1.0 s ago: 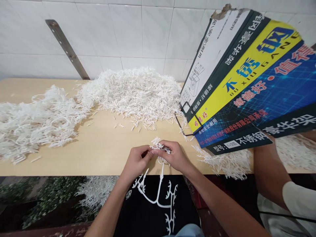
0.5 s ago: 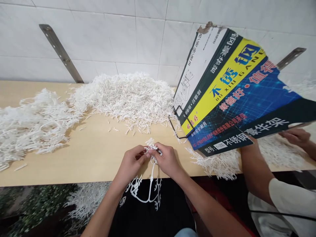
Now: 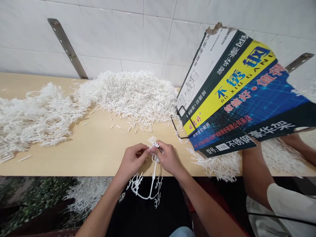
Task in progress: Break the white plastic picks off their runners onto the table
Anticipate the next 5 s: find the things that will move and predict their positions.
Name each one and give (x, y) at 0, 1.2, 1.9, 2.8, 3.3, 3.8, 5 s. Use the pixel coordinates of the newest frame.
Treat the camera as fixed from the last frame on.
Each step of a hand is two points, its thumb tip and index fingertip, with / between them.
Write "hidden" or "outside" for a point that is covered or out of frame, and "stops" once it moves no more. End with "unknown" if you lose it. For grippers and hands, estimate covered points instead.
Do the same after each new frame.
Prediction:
white plastic branched runner with picks: (152, 172) (145, 166) (157, 180) (150, 174) (157, 187) (153, 186) (156, 193)
left hand: (152, 150)/(151, 154) (155, 152)/(156, 152) (142, 142)/(137, 129) (150, 154)/(149, 155) (140, 141)/(141, 138) (149, 158)/(150, 163) (147, 166)/(156, 164)
right hand: (152, 147)/(156, 154) (153, 146)/(156, 152) (151, 153)/(154, 158) (149, 155)/(152, 158) (149, 163)/(151, 168) (149, 160)/(152, 167) (149, 168)/(149, 171)

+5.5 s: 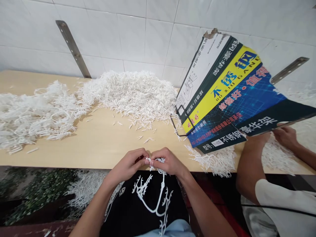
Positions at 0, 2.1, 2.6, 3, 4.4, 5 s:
white plastic branched runner with picks: (156, 184) hidden (155, 163) (152, 159) (150, 160) (143, 155)
left hand: (149, 159)/(149, 163) (147, 130)/(151, 129) (157, 169)/(160, 159) (139, 163)/(147, 158) (140, 157)/(143, 154) (139, 158)/(133, 136)

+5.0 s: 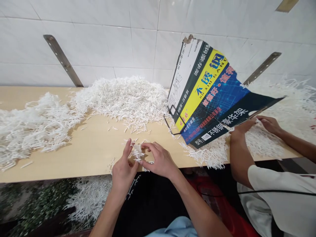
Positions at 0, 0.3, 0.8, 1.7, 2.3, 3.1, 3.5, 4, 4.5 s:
white plastic branched runner with picks: (138, 157) (140, 155) (145, 155) (133, 163) (140, 163) (154, 162) (153, 162) (149, 159) (149, 159)
left hand: (135, 160)/(128, 139) (138, 158)/(125, 135) (138, 158)/(135, 143) (131, 144)/(133, 152) (126, 150)/(124, 144) (152, 150)/(155, 144) (155, 150)/(154, 149) (150, 146)/(150, 145) (149, 146)/(148, 142)
right hand: (141, 161)/(141, 147) (140, 162)/(141, 147) (148, 154)/(148, 143) (153, 164)/(154, 153) (148, 148)/(150, 146) (154, 144)/(157, 146) (158, 142)/(156, 145) (150, 140)/(151, 143) (154, 131)/(150, 127)

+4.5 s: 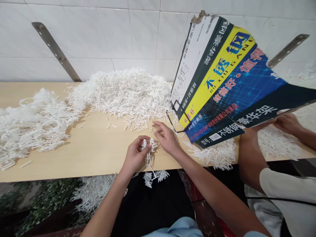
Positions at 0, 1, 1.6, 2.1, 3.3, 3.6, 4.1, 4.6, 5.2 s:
white plastic branched runner with picks: (151, 160) (150, 160) (149, 159) (145, 160) (146, 159) (148, 160) (149, 158) (152, 159) (158, 165)
left hand: (151, 146)/(150, 141) (152, 144)/(149, 143) (149, 141)/(145, 141) (146, 144)/(142, 143) (148, 140)/(145, 140) (149, 141)/(144, 138) (146, 141)/(143, 138) (150, 143)/(146, 141) (159, 149)/(160, 147)
right hand: (155, 130)/(152, 126) (154, 132)/(157, 141) (149, 139)/(151, 147) (165, 126)/(160, 131) (150, 138)/(148, 139) (152, 137)/(153, 143) (153, 136)/(151, 140) (147, 144)/(151, 143) (154, 144)/(155, 146)

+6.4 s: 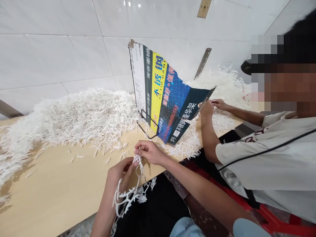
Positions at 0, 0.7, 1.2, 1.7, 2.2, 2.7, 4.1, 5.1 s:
white plastic branched runner with picks: (135, 183) (138, 180) (140, 193) (148, 205) (156, 225) (141, 198) (140, 189) (139, 196)
left hand: (139, 161)/(138, 160) (139, 160)/(141, 164) (142, 170)/(143, 179) (146, 186)/(149, 194) (102, 171)/(104, 171) (134, 157)/(135, 147) (139, 180)/(142, 187) (107, 211)/(104, 204)
right hand: (133, 153)/(136, 152) (135, 157)/(137, 156) (144, 164)/(146, 168) (147, 181)/(153, 187) (158, 210)/(158, 219) (149, 173)/(150, 178) (157, 185)/(151, 173) (144, 193)/(145, 188)

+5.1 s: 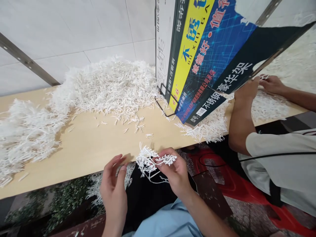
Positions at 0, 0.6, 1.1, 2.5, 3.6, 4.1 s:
white plastic branched runner with picks: (152, 163) (150, 161) (144, 163) (137, 150) (130, 150) (134, 149)
left hand: (124, 167)/(122, 162) (148, 160)/(146, 157) (143, 154)/(146, 154) (136, 141)/(135, 150) (126, 138)/(128, 147) (132, 140)/(133, 149)
right hand: (157, 162)/(158, 158) (153, 171)/(153, 167) (152, 153)/(145, 147) (138, 128)/(143, 134) (140, 117)/(135, 111) (145, 110)/(145, 111)

